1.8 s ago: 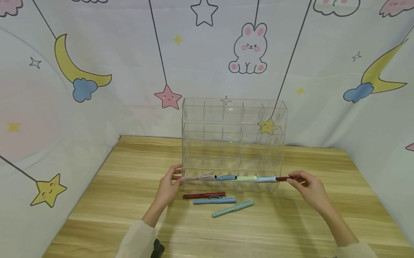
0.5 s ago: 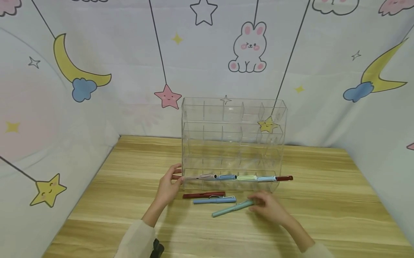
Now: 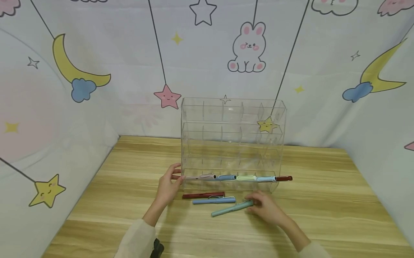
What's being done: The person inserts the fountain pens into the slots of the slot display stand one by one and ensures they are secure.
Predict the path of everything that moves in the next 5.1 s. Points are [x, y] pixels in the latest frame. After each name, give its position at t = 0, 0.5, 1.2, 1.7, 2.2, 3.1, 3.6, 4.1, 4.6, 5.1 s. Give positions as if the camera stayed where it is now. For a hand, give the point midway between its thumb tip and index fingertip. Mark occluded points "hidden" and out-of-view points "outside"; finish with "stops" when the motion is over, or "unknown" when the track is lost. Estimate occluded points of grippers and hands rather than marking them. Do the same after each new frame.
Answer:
mint green fountain pen: [233, 209] [233, 208] [234, 211] [238, 208] [235, 186] [220, 156] [207, 155] [200, 156] stops
right hand: [242, 203] [241, 206] [243, 210] [247, 206] [248, 187] [229, 158] [215, 152] [207, 152] stops

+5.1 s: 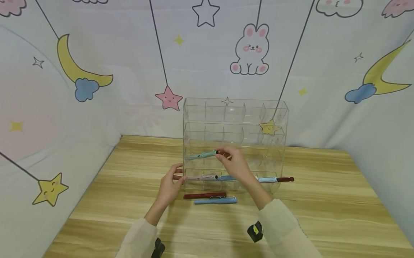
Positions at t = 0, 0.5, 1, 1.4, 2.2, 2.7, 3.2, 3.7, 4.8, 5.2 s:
blue fountain pen: [215, 201] [215, 201] [215, 201] [215, 201] [216, 201] [216, 201] [218, 203] [220, 206] [239, 158] [235, 154]
right hand: [212, 152] [213, 152] [225, 164] [228, 194] [227, 198] [227, 201] [229, 203] [230, 203] [252, 156] [244, 151]

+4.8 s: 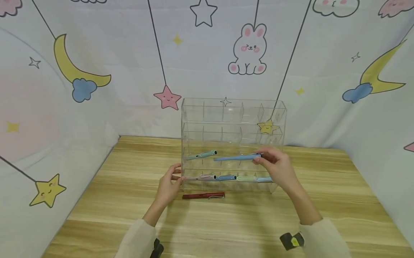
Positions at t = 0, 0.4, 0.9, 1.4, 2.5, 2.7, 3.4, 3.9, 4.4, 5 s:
blue fountain pen: [237, 158] [233, 154] [225, 155] [221, 156] stops
right hand: [250, 156] [242, 150] [230, 152] [229, 151] [232, 153] [233, 153] [216, 197] [215, 197] stops

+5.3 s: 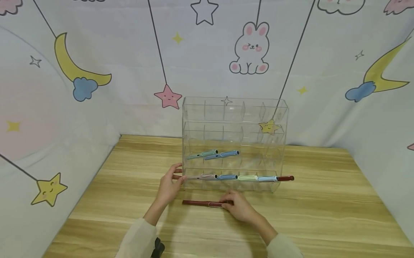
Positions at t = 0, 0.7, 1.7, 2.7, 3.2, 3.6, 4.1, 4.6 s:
dark red fountain pen: [205, 204] [207, 200] [209, 205] [253, 168] [259, 153] [249, 154] [242, 156] [241, 156]
right hand: [216, 201] [216, 203] [219, 204] [265, 167] [268, 152] [256, 151] [248, 152] [251, 152]

